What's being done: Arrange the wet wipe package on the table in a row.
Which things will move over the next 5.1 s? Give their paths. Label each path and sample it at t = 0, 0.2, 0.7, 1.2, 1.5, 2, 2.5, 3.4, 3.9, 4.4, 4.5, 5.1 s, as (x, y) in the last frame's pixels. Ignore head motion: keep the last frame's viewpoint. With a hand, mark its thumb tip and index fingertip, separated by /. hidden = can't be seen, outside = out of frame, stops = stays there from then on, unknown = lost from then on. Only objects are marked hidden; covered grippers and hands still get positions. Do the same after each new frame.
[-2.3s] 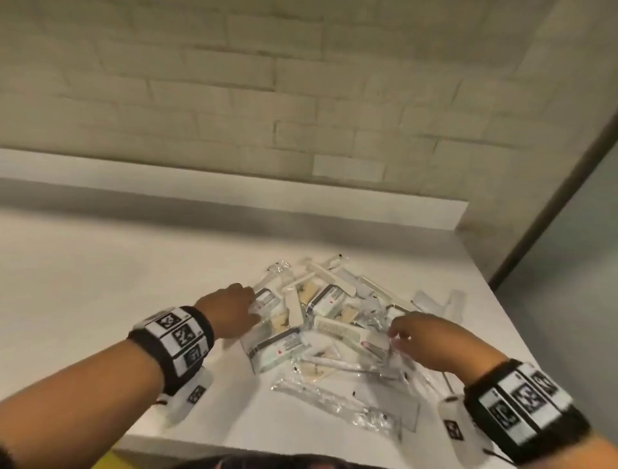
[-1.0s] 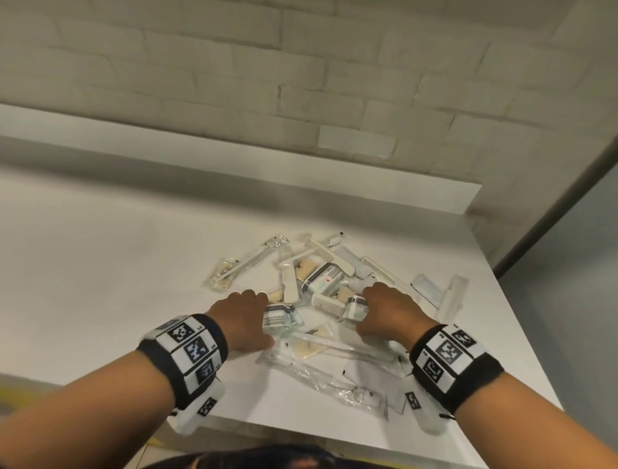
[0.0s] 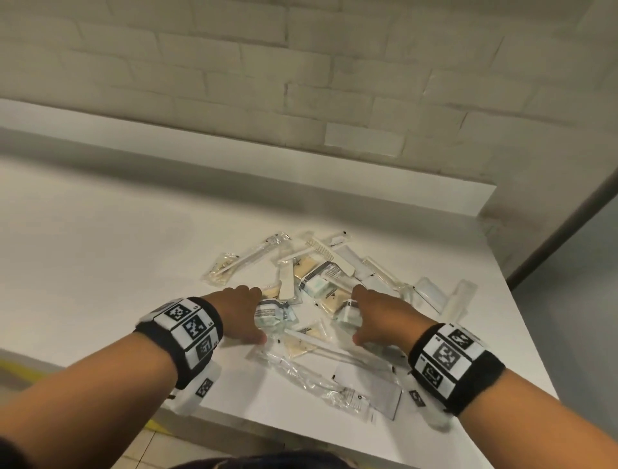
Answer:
teal wet wipe pack: (271, 311) (270, 311) (265, 300) (255, 269) (248, 274) (199, 249) (199, 253) (191, 278) (193, 283) stops
teal wet wipe pack: (279, 322) (279, 321) (274, 308) (259, 274) (249, 281) (199, 264) (188, 275) (204, 244) (195, 260) (199, 262) (198, 262) (205, 264)
teal wet wipe pack: (350, 312) (334, 284) (313, 252) (346, 185) (244, 218) (233, 219) (230, 217) (230, 217) (224, 219) (216, 247) stops
teal wet wipe pack: (346, 320) (329, 291) (304, 255) (322, 188) (221, 213) (207, 216) (173, 206) (173, 206) (173, 206) (189, 209) (192, 209) (208, 212)
teal wet wipe pack: (318, 278) (318, 278) (301, 253) (322, 203) (235, 235) hidden hidden hidden hidden (172, 187) stops
left hand: (269, 336)/(262, 296) (269, 336)/(261, 299) (267, 316)/(254, 293) (253, 283)/(247, 265) (239, 286)/(244, 265) (202, 252)/(186, 253) (190, 246)/(198, 242) (183, 264)/(184, 252) (184, 270)/(189, 256) (187, 265)/(191, 257) (187, 265)/(191, 257) (200, 246)/(218, 248)
right hand: (359, 336)/(350, 303) (339, 303)/(334, 279) (308, 272)/(313, 248) (323, 195)/(343, 178) (230, 236)/(240, 215) (228, 216)/(242, 189) (198, 274)/(194, 264) (209, 254)/(215, 238) (226, 232)/(231, 213) (219, 230)/(217, 233) (217, 240)/(214, 236) (247, 236)/(241, 224)

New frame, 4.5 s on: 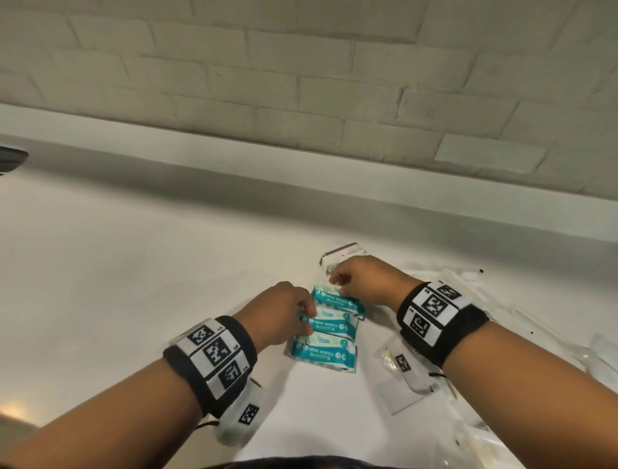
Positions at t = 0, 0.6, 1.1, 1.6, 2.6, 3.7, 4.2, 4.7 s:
teal wet wipe pack: (323, 353) (323, 353) (323, 353) (323, 353) (323, 353) (339, 311) (345, 241) (336, 240)
teal wet wipe pack: (328, 324) (335, 325) (340, 326) (340, 326) (340, 326) (346, 288) (348, 227) (339, 224)
teal wet wipe pack: (338, 301) (346, 302) (349, 303) (347, 303) (351, 304) (351, 268) (351, 213) (343, 211)
teal wet wipe pack: (353, 274) (357, 270) (356, 269) (338, 277) (348, 279) (344, 249) (345, 197) (346, 198)
teal wet wipe pack: (342, 256) (342, 256) (342, 256) (342, 256) (344, 257) (343, 229) (345, 182) (349, 185)
left hand: (311, 326)/(314, 314) (324, 300)/(338, 299) (326, 306)/(346, 295) (325, 306)/(339, 298) (340, 300)/(346, 282) (338, 315)/(353, 262) (340, 246)/(352, 221) (341, 174)/(330, 183)
right hand: (338, 289)/(329, 281) (366, 280)/(357, 265) (361, 251)/(352, 259) (344, 269)/(335, 263) (346, 260)/(336, 252) (356, 254)/(348, 245) (350, 212)/(356, 182) (377, 184)/(369, 187)

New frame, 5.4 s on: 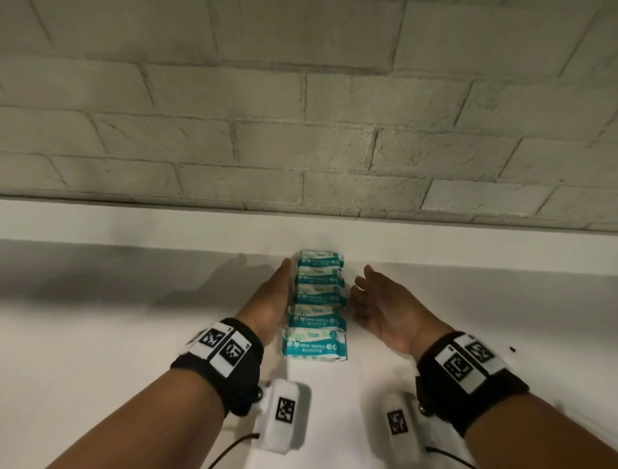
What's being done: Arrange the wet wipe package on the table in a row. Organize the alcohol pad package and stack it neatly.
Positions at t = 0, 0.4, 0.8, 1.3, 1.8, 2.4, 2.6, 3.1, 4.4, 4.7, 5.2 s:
left hand: (292, 258)/(325, 283) (279, 269)/(288, 280) (282, 284)/(316, 301) (284, 271)/(302, 277) (301, 241)/(325, 269) (435, 390)/(453, 364) outside/(485, 458) outside outside outside outside
right hand: (362, 271)/(352, 283) (368, 274)/(363, 288) (345, 305)/(346, 298) (340, 331)/(348, 283) (348, 277)/(345, 270) (529, 435)/(522, 434) outside outside outside outside outside

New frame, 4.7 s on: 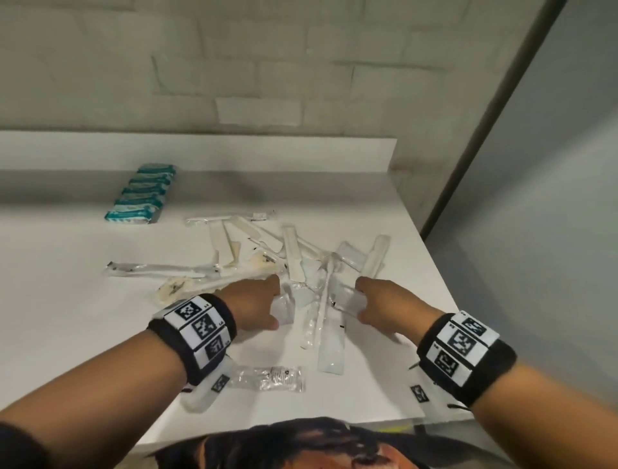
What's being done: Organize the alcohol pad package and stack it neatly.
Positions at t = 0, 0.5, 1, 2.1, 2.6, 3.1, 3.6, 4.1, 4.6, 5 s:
bunch of white sachets: (282, 308) (303, 282) (308, 261) (265, 226) (266, 235) (329, 285) (260, 244) (186, 252) (140, 255) (125, 230)
bunch of white sachets: (349, 299) (361, 271) (347, 250) (358, 244) (348, 245) (326, 237) (336, 262) (337, 259) (317, 283) (273, 217)
long comb in clear sleeve: (375, 256) (375, 256) hidden hidden hidden hidden hidden (365, 285) (358, 238) (358, 238)
left hand: (281, 321)/(279, 292) (309, 288)/(311, 271) (299, 265)/(309, 254) (267, 233)/(261, 217) (267, 252)/(262, 234) (328, 297)/(330, 287) (272, 255)/(253, 241) (198, 238)/(210, 254) (149, 240)/(165, 239) (138, 221)/(159, 229)
right hand: (362, 311)/(357, 297) (374, 277)/(369, 270) (351, 272)/(360, 252) (351, 251)/(364, 236) (357, 261)/(358, 249) (324, 251)/(329, 239) (342, 281)/(343, 262) (335, 278)/(347, 247) (320, 305)/(331, 276) (258, 237)/(273, 222)

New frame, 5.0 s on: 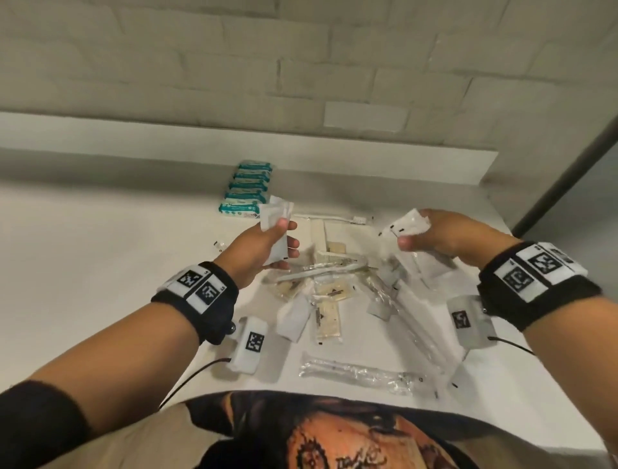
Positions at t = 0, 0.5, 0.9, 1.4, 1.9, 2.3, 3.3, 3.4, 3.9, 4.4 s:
bunch of white sachets: (275, 226) (260, 218) (247, 214) (244, 192) (233, 185) (251, 178) (225, 166) (228, 166) (230, 175) (209, 169)
bunch of white sachets: (407, 225) (282, 222) (277, 209) (269, 190) (260, 165) (288, 160) (279, 162) (279, 165) (284, 179) (254, 184)
left hand: (285, 218)/(296, 227) (273, 226)/(279, 222) (259, 219)/(268, 212) (255, 190)/(263, 186) (244, 174)/(263, 180) (265, 181)/(277, 172) (253, 182)/(266, 175) (258, 186)/(265, 176) (241, 182)/(250, 182) (232, 167)/(243, 169)
right hand: (394, 243)/(400, 230) (282, 186)/(286, 198) (305, 253)/(301, 233) (264, 196)/(270, 184) (258, 184)/(258, 176) (289, 172)/(292, 163) (265, 175)/(298, 128) (264, 178)/(299, 135) (267, 182)/(275, 169) (273, 186)/(253, 187)

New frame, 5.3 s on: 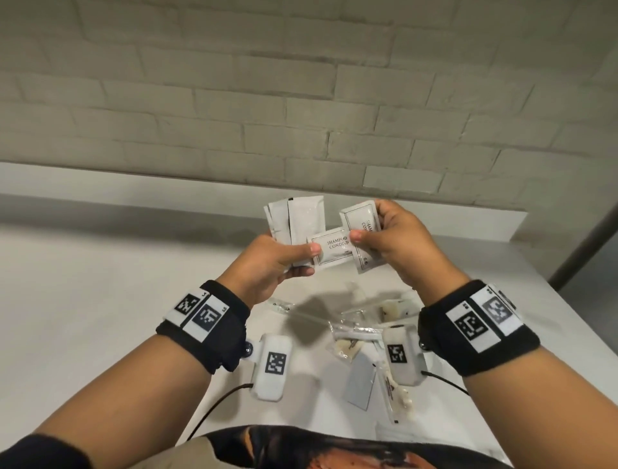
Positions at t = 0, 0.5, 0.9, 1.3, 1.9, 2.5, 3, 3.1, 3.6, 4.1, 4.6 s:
bunch of white sachets: (297, 224) (309, 229) (306, 244) (285, 233) (292, 219) (303, 234) (290, 230) (287, 230) (297, 220) (311, 239) (321, 253)
bunch of white sachets: (361, 235) (345, 261) (341, 230) (360, 257) (348, 222) (359, 237) (362, 251) (369, 254) (342, 251) (360, 251) (348, 248)
left hand: (317, 249)/(319, 241) (323, 252)/(323, 239) (322, 240)/(331, 248) (291, 229)/(275, 221) (322, 226)/(317, 224) (319, 236)/(329, 235) (301, 230)/(303, 218) (293, 228)/(294, 216) (319, 228)/(326, 229) (316, 251)/(309, 244) (329, 272)/(328, 234)
right hand: (349, 236)/(353, 217) (339, 271)/(337, 250) (333, 244)/(330, 228) (355, 266)/(348, 258) (336, 210)/(344, 204) (346, 234)/(342, 213) (347, 257)/(340, 236) (356, 253)/(354, 234) (337, 234)/(328, 229) (358, 237)/(352, 231) (339, 238)/(332, 230)

